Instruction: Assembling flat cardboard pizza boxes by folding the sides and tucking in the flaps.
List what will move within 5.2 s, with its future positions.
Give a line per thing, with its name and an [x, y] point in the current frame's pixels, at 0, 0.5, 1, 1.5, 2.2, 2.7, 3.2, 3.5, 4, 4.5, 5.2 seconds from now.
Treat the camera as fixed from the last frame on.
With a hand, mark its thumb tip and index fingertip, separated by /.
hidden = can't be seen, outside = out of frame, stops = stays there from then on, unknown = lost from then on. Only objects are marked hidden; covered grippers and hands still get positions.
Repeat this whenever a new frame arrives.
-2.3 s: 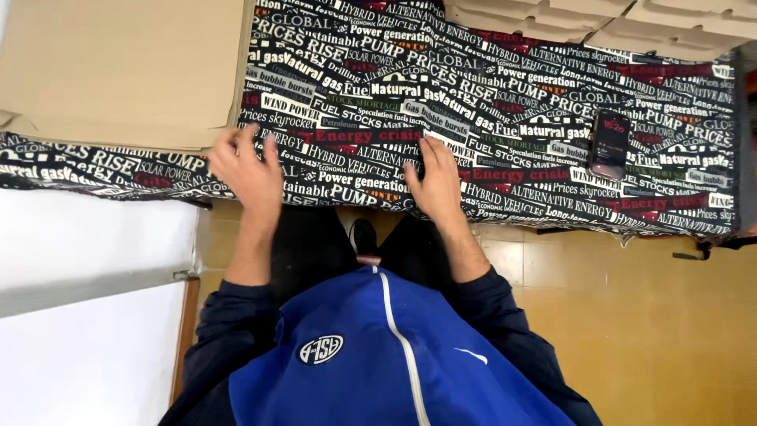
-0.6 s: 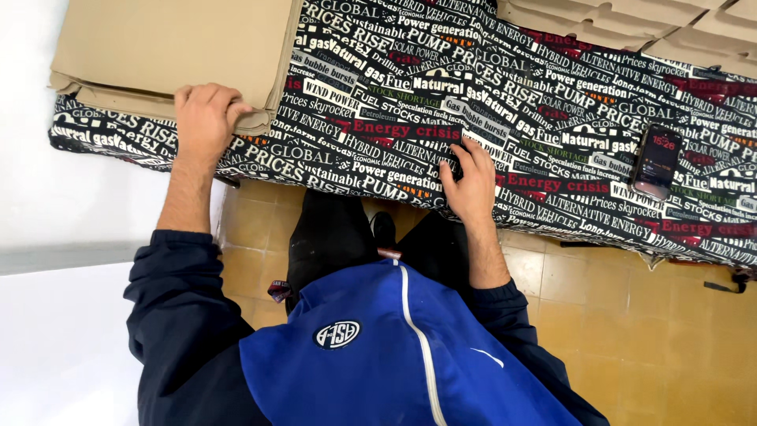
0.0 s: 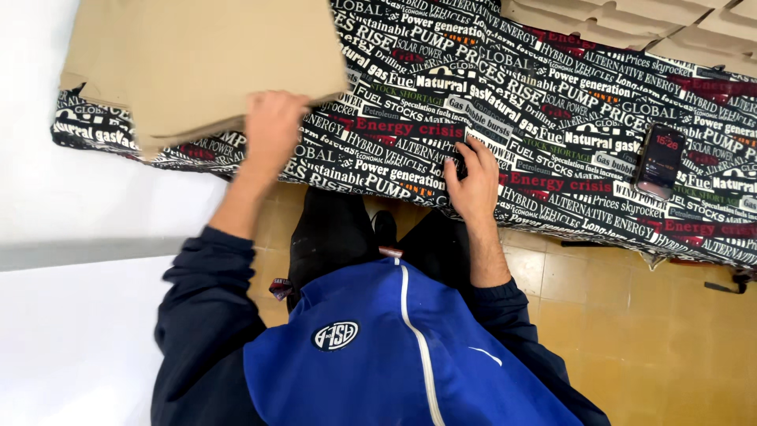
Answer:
brown cardboard pizza box: [227, 53] [428, 96] [423, 92] [434, 101] [440, 102] [433, 110] [429, 107] [473, 102] [472, 102] [474, 104] [484, 105]
left hand: [311, 107]/[307, 101] [484, 195]/[488, 189] [306, 165]/[310, 149] [341, 153]/[338, 144] [336, 156]/[341, 145] [311, 151]/[310, 132] [379, 180]/[382, 172] [451, 218]/[465, 206] [385, 181]/[386, 177] [394, 171]/[395, 168] [411, 170]/[408, 166]
right hand: [448, 160]/[458, 144] [486, 196]/[483, 173] [462, 190]/[469, 170] [461, 192]/[471, 170] [455, 187]/[462, 171] [397, 192]/[392, 186] [511, 192]/[514, 177] [473, 201]/[478, 183] [457, 193]/[472, 169] stops

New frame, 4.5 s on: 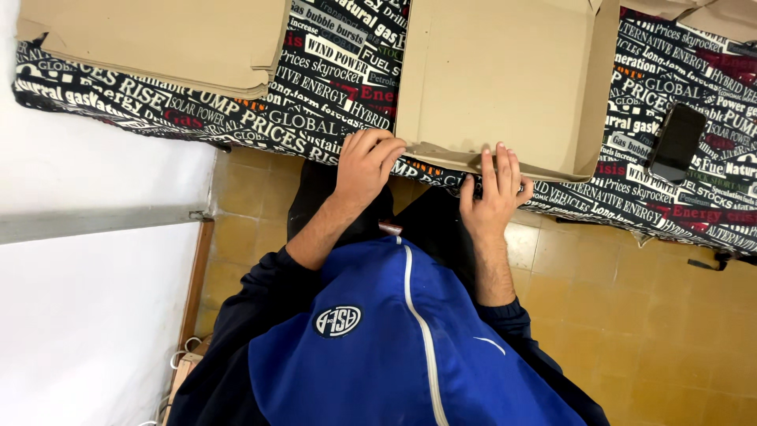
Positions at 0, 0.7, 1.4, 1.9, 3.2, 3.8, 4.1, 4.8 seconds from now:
left hand: [403, 147]/[404, 144] [422, 147]/[418, 142] [408, 131]/[411, 125] [407, 131]/[422, 108] [391, 148]/[393, 144] [426, 150]/[426, 149] [396, 137]/[400, 126] [461, 171]/[469, 159]
right hand: [471, 173]/[485, 150] [471, 176]/[485, 151] [478, 170]/[488, 155] [443, 174]/[446, 166] [466, 163]/[470, 158] [467, 159]/[478, 151] [446, 157]/[444, 145] [538, 183]/[536, 165]

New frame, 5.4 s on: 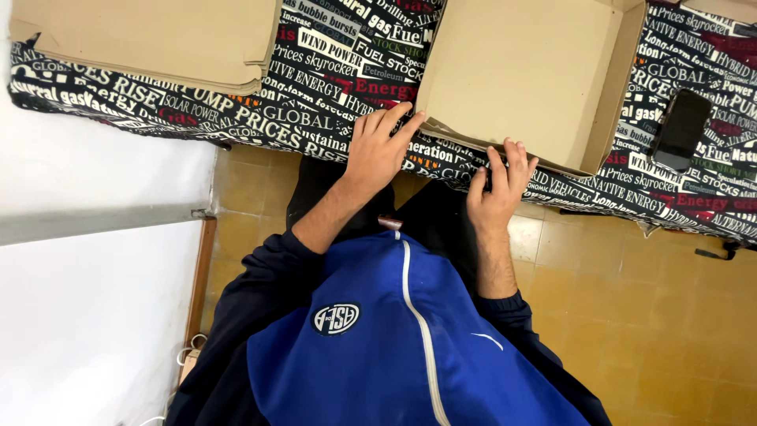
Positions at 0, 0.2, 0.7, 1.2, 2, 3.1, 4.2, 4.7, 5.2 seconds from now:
brown cardboard pizza box: [530, 73] [527, 71] [532, 72] [532, 71] [525, 70] [545, 84] [522, 72] [576, 68] outside
left hand: [411, 131]/[427, 110] [412, 135]/[421, 109] [423, 143]/[437, 115] [417, 141]/[419, 109] [417, 141]/[423, 115] [435, 166]/[431, 122] [439, 148]/[431, 126] [411, 131]/[412, 104] [407, 125]/[407, 118]
right hand: [484, 167]/[489, 148] [484, 164]/[489, 145] [484, 163]/[492, 146] [433, 124]/[434, 112] [445, 108]/[448, 100] [634, 198]/[631, 202] [555, 167]/[581, 149] [591, 164]/[616, 167] outside

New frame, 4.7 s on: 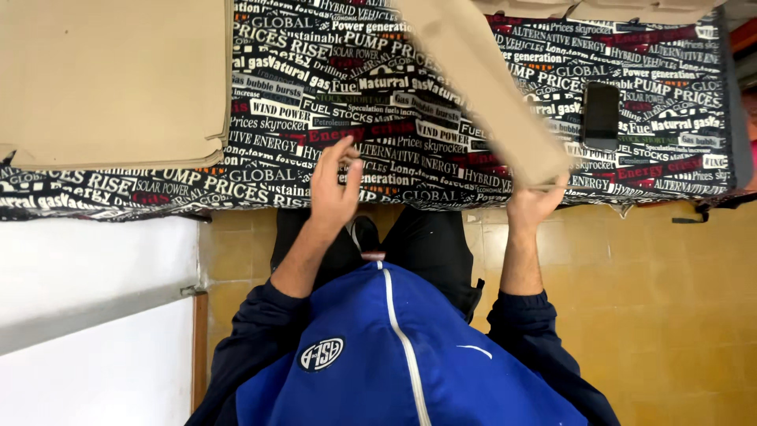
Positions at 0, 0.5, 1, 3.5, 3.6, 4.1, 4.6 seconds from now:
brown cardboard pizza box: [485, 83] outside hidden hidden hidden hidden hidden
brown cardboard pizza box: [112, 76] [112, 76] [112, 76] [112, 76] [112, 76] [112, 76] [140, 113]
left hand: [359, 163]/[354, 140] [357, 159]/[357, 154] [358, 158]/[358, 153] [354, 155]/[355, 151] [356, 155]/[357, 152] [353, 158]/[351, 157] [217, 156]/[191, 141]
right hand: [524, 158]/[544, 155] outside unknown

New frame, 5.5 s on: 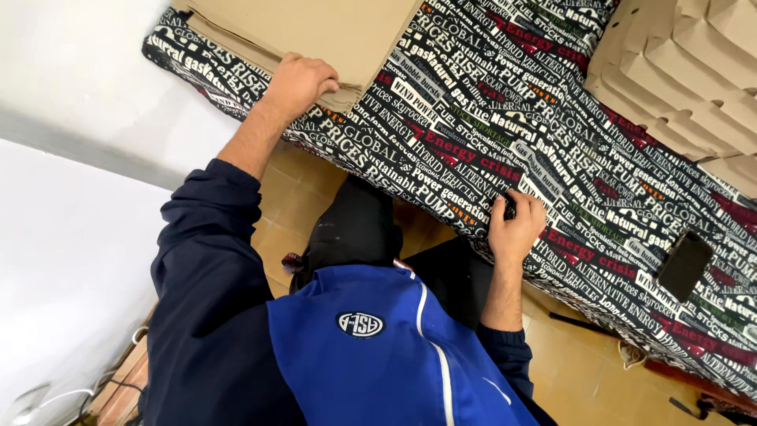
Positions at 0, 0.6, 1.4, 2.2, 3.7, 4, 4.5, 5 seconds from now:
brown cardboard pizza box: [305, 28] [357, 29] [484, 145] [540, 170] [546, 189] [547, 189] [479, 166] [542, 184]
left hand: [341, 88]/[334, 82] [408, 128]/[409, 118] [405, 202]/[411, 193] [431, 189]/[436, 187] [446, 190]/[456, 177] [446, 194]/[457, 180] [406, 165]/[418, 159] [478, 258]/[486, 254]
right hand: [501, 199]/[510, 192] [502, 200]/[511, 193] [481, 231]/[483, 220] [534, 258]/[545, 248] [509, 245]/[526, 238] [461, 208]/[469, 195] [440, 250]/[432, 246] [498, 247]/[507, 234]

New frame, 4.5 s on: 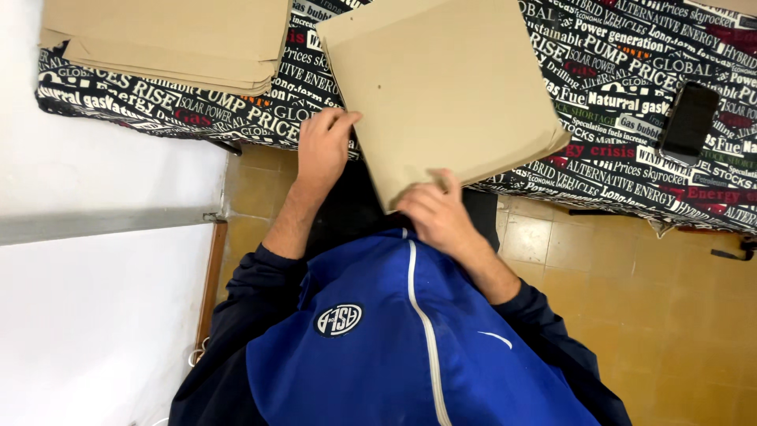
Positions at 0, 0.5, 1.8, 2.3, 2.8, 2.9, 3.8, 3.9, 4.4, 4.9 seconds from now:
brown cardboard pizza box: [438, 92] [504, 87] [507, 89] [510, 92] [512, 91] stops
left hand: [348, 126]/[357, 115] [448, 200]/[456, 192] [396, 159]/[398, 145] [413, 156]/[404, 126] [402, 157]/[396, 133] [402, 157]/[396, 133] [417, 155]/[412, 123] [423, 156]/[421, 124] [404, 149]/[404, 120] [392, 136]/[397, 129]
right hand: [405, 206]/[397, 205] [469, 179]/[473, 163] [473, 173]/[477, 162] [486, 149]/[484, 144] [487, 144]/[483, 140] [487, 145]/[483, 140] [485, 147]/[483, 143] [485, 147]/[482, 144] [471, 160]/[492, 149] [451, 160]/[461, 153]

